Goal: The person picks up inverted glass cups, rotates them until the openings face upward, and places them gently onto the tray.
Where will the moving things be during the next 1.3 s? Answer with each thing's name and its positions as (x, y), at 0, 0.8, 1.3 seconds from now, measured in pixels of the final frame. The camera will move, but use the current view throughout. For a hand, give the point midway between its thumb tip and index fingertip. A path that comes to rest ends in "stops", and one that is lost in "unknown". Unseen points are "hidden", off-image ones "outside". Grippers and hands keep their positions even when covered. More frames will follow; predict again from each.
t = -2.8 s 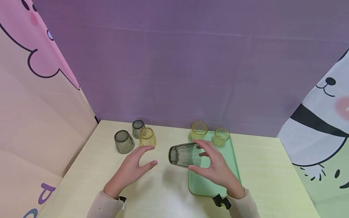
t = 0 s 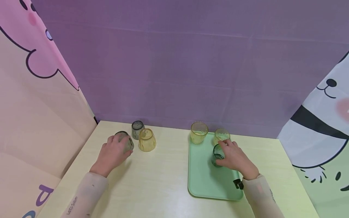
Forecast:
left hand: (127, 143) (123, 137) (123, 135)

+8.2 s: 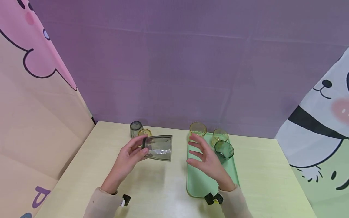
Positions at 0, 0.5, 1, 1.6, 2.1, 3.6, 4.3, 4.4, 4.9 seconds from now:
smoky grey glass cup: (158, 148) (160, 148) (162, 148) (164, 148) (165, 148) (180, 147) (188, 151) (190, 151) (196, 151)
left hand: (143, 141) (145, 142) (147, 142) (150, 142) (151, 142) (147, 144) (145, 147) (144, 147) (142, 148)
right hand: (184, 146) (176, 144) (170, 144) (170, 145) (170, 146) (182, 145) (184, 147) (185, 147) (188, 147)

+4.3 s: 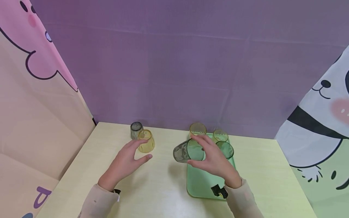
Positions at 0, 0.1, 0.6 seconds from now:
smoky grey glass cup: (188, 151) (190, 151) (196, 152)

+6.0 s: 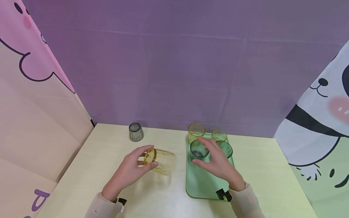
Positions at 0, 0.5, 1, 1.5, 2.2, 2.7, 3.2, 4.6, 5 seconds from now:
yellow glass cup: (160, 160) (163, 159) (164, 157) (167, 155) (170, 155) (171, 156) (173, 156) (188, 158) (194, 160)
left hand: (152, 153) (149, 152) (149, 151) (151, 150) (155, 151) (156, 151) (156, 152) (143, 150) (141, 151)
right hand: (189, 148) (189, 148) (184, 151) (179, 150) (177, 150) (177, 152) (177, 153) (186, 154) (189, 156)

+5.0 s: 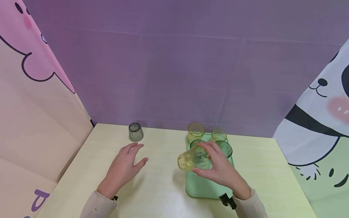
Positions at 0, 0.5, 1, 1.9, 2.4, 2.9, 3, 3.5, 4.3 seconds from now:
yellow glass cup: (194, 159) (202, 162) (210, 165) (223, 173) stops
left hand: (141, 151) (137, 152) (136, 154) (135, 154) (134, 153) (132, 144) (133, 143) (131, 133) (135, 126)
right hand: (189, 155) (196, 159) (203, 162) (217, 167) (216, 167) (215, 166) (214, 166) (212, 167) (211, 167)

